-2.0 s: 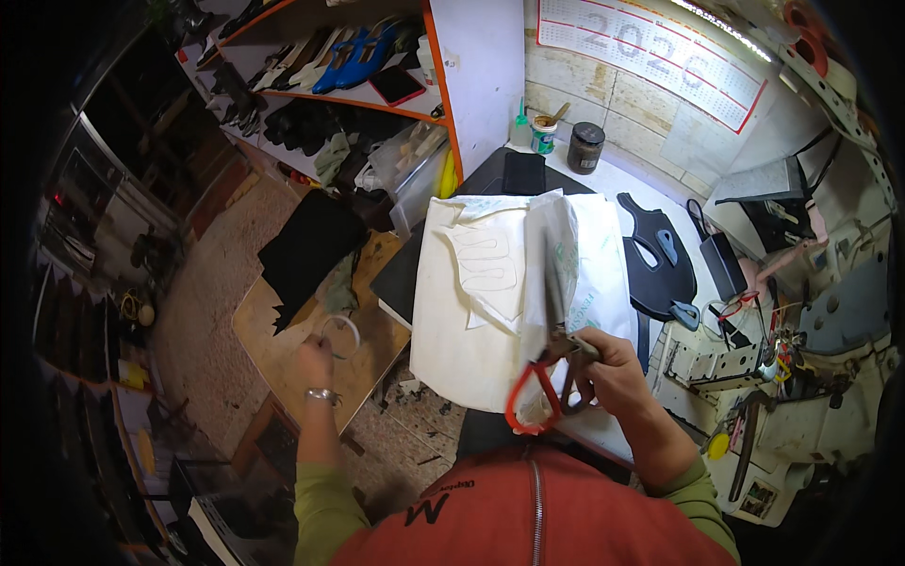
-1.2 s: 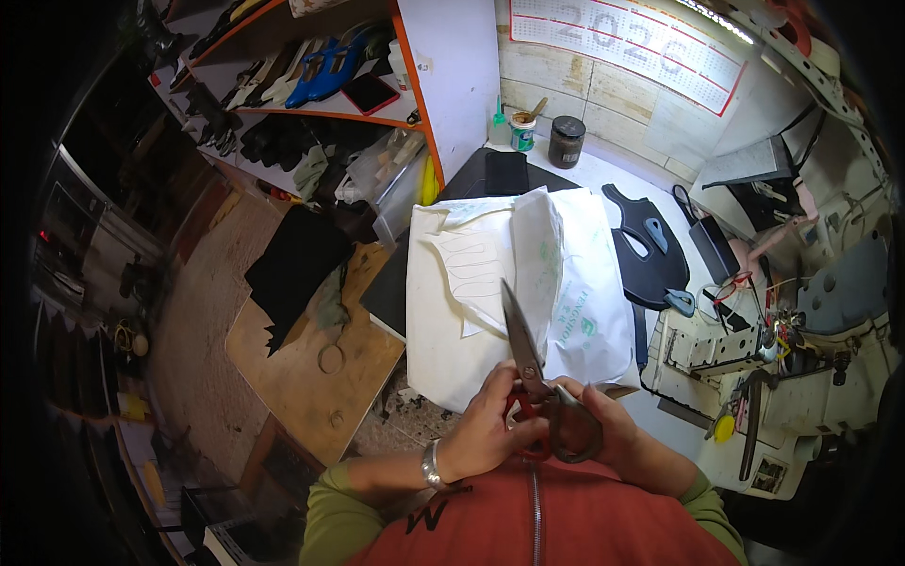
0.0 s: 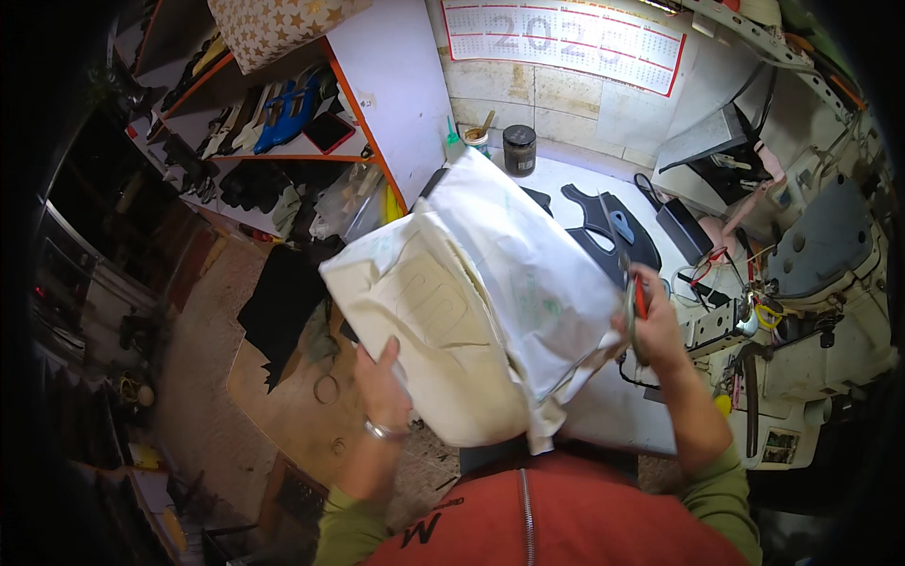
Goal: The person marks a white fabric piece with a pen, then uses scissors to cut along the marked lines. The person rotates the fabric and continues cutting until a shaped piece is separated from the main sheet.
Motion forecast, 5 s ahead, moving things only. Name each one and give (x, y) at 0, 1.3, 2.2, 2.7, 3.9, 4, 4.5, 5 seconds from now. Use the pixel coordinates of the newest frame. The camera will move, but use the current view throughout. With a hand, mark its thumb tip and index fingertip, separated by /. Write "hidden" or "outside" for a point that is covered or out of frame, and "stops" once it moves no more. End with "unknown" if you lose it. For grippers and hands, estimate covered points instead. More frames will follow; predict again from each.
large scissors with red handle: (629, 283) (534, 403) (532, 401) (533, 401) (538, 386) (541, 384) (553, 364) (566, 353)
large folded white fabric sheet: (474, 304) (526, 305) (524, 301) (525, 301) (526, 298) (527, 298) (521, 292) (519, 289)
left hand: (400, 335)/(387, 321) (512, 354)/(512, 362) (512, 359)/(518, 367) (514, 360)/(517, 368) (511, 360)/(511, 368) stops
right hand: (614, 319)/(626, 273) (533, 403)/(525, 426) (531, 404)/(522, 423) (530, 406)/(526, 428) (536, 386)/(530, 411) (539, 383)/(535, 409) (556, 359)/(554, 390) (569, 348)/(567, 373)

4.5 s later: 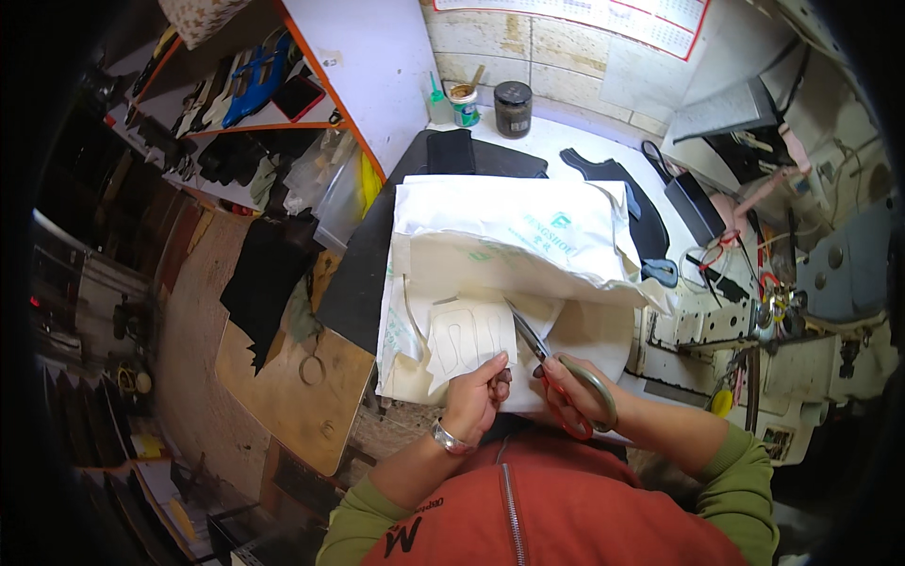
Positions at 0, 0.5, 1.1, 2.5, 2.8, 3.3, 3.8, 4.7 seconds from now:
large scissors with red handle: (547, 361) (562, 346) (554, 319) (541, 330) (516, 327) (510, 342) (677, 329) (707, 338)
large folded white fabric sheet: (512, 276) (510, 273) (506, 272) (503, 269) (503, 269) (503, 269) (503, 281) (337, 322)
white fabric piece with pen outlines: hidden hidden hidden (427, 326) (436, 334) (450, 365) (626, 355) (662, 347)
left hand: (500, 353)/(502, 363) (494, 355)/(498, 365) (472, 356)/(472, 367) (434, 334)/(450, 333) (446, 345)/(461, 342) (458, 381)/(464, 358) (382, 245)/(381, 256) (216, 383)/(195, 347)
right hand: (551, 356)/(548, 388) (566, 343)/(563, 367) (560, 317)/(571, 346) (553, 320)/(545, 350) (525, 316)/(520, 350) (509, 353)/(512, 358) (651, 369)/(637, 317) (687, 371)/(676, 323)

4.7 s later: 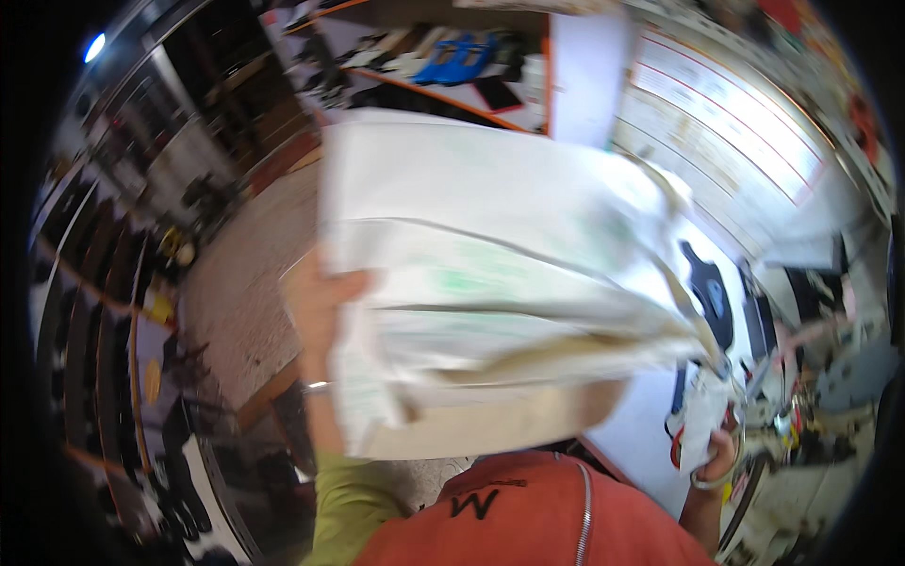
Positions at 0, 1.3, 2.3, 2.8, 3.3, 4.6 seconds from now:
large scissors with red handle: (738, 417) (678, 350) (635, 385) (639, 386) (637, 398) (631, 408)
large folded white fabric sheet: (502, 283) (418, 296) stops
white fabric piece with pen outlines: (703, 415) (632, 343) (600, 321) (603, 322) (606, 314) (609, 312)
left hand: (362, 279)/(352, 240) (622, 376)/(631, 353) (605, 365)/(595, 329) (608, 367)/(598, 329) (602, 364)/(599, 311) (604, 358)/(601, 301)
right hand: (715, 439)/(719, 399) (658, 360)/(658, 337) (636, 400)/(614, 385) (644, 396)/(616, 387) (645, 412)/(615, 400) (629, 423)/(610, 419)

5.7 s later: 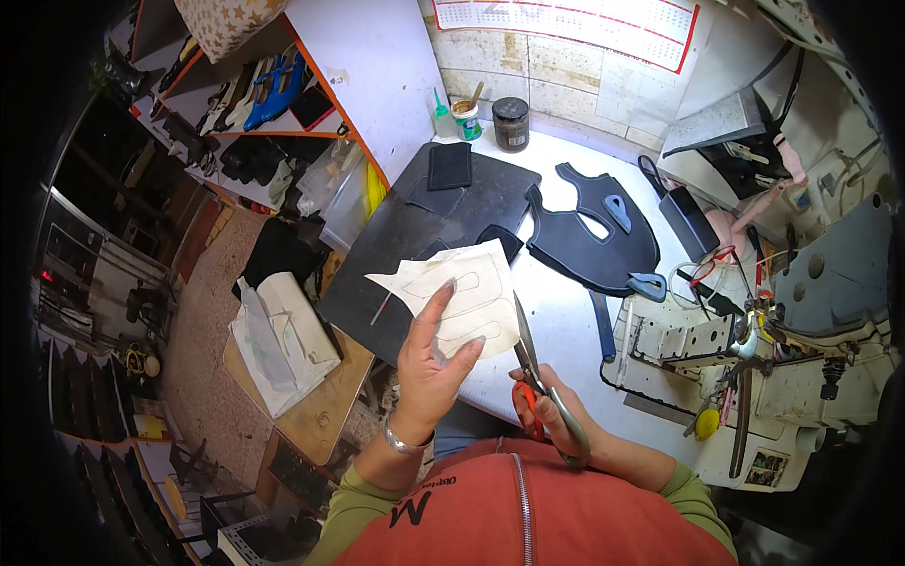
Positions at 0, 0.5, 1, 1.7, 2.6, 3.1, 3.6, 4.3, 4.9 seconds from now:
large scissors with red handle: (532, 371) (533, 372) (534, 380) (539, 385) (540, 384) (539, 389) stops
white fabric piece with pen outlines: (457, 297) (458, 296) (457, 295) (457, 298) (474, 315) (478, 324) (478, 330) (491, 344) (498, 351)
left hand: (481, 346)/(446, 287) (482, 344)/(447, 285) (480, 347)/(442, 283) (466, 353)/(444, 279) (449, 374)/(471, 296) (452, 383)/(478, 306) (452, 386)/(481, 312) (467, 377)/(493, 310) (474, 381)/(502, 313)
right hand: (540, 401)/(515, 377) (541, 400)/(515, 384) (540, 401)/(516, 393) (539, 410)/(525, 397) (548, 429)/(537, 396) (546, 432)/(540, 399) (554, 433)/(547, 405) (547, 441)/(549, 400) (546, 438)/(548, 401)

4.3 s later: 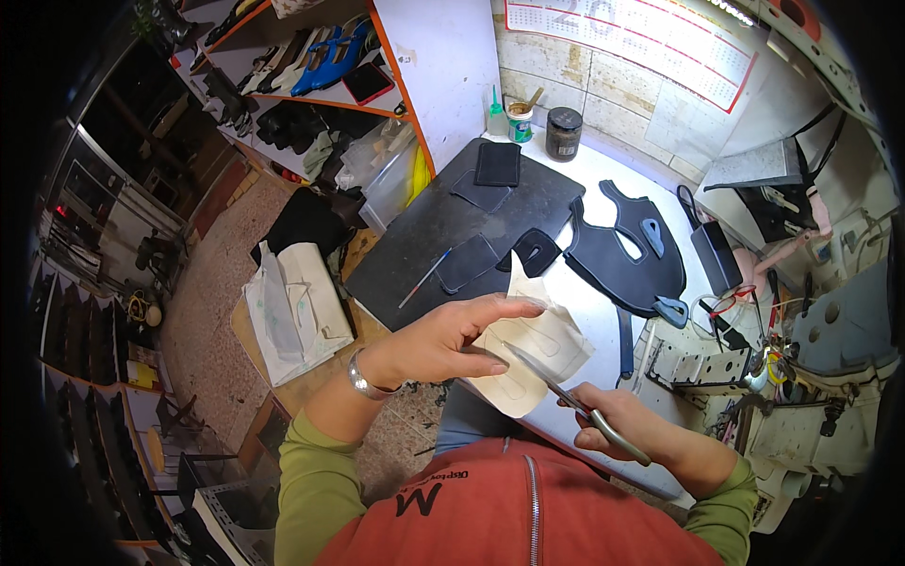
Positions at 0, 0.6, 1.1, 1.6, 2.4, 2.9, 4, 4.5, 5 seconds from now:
large scissors with red handle: (566, 396) (569, 396) (570, 392) (616, 359) (584, 320) (545, 374) stops
white fabric piece with pen outlines: (532, 342) (537, 350) (542, 351) (516, 254) (525, 302) (499, 288) stops
left hand: (502, 372)/(538, 310) (509, 377)/(546, 314) (517, 380)/(555, 316) (515, 297)/(509, 243) (531, 346)/(523, 293) (515, 330)/(493, 273) (515, 327)/(492, 265) (513, 327)/(489, 262) (515, 332)/(494, 269)
right hand: (568, 444)/(569, 406) (567, 441)/(569, 407) (561, 435)/(573, 400) (598, 382)/(598, 370) (570, 336)/(561, 315) (535, 406)/(524, 374) (543, 402)/(527, 382) stops

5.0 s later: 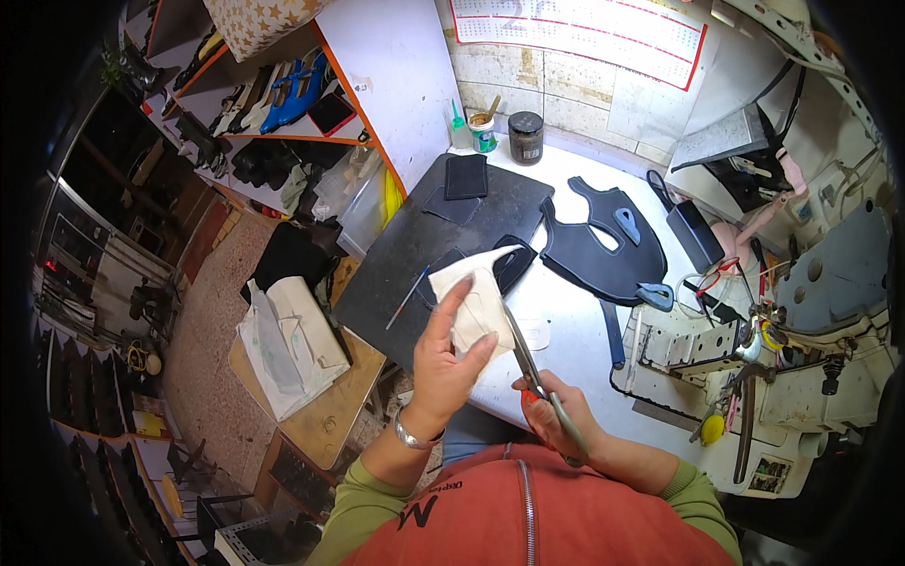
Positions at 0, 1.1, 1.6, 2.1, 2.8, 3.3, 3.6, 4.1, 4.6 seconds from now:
large scissors with red handle: (532, 376) (538, 358) (547, 368) (557, 378) (561, 385) (541, 374) (512, 378) (505, 366) (508, 370)
white fabric piece with pen outlines: (474, 300) (492, 335) (485, 340) (477, 353) (465, 363) (449, 332) (434, 315) (437, 322) (431, 318)
left hand: (495, 338)/(467, 280) (506, 372)/(505, 325) (490, 379)/(500, 327) (469, 388)/(496, 337) (451, 397)/(488, 353) (360, 315)/(413, 277) (462, 366)/(402, 320) (470, 336)/(448, 307) (466, 337)/(446, 305)
right hand: (529, 402)/(517, 390) (541, 387)/(524, 370) (543, 394)/(531, 377) (553, 412)/(545, 388) (562, 424)/(557, 399) (541, 403)/(534, 391) (503, 402)/(500, 390) (499, 396)/(493, 375) (506, 398)/(496, 383)

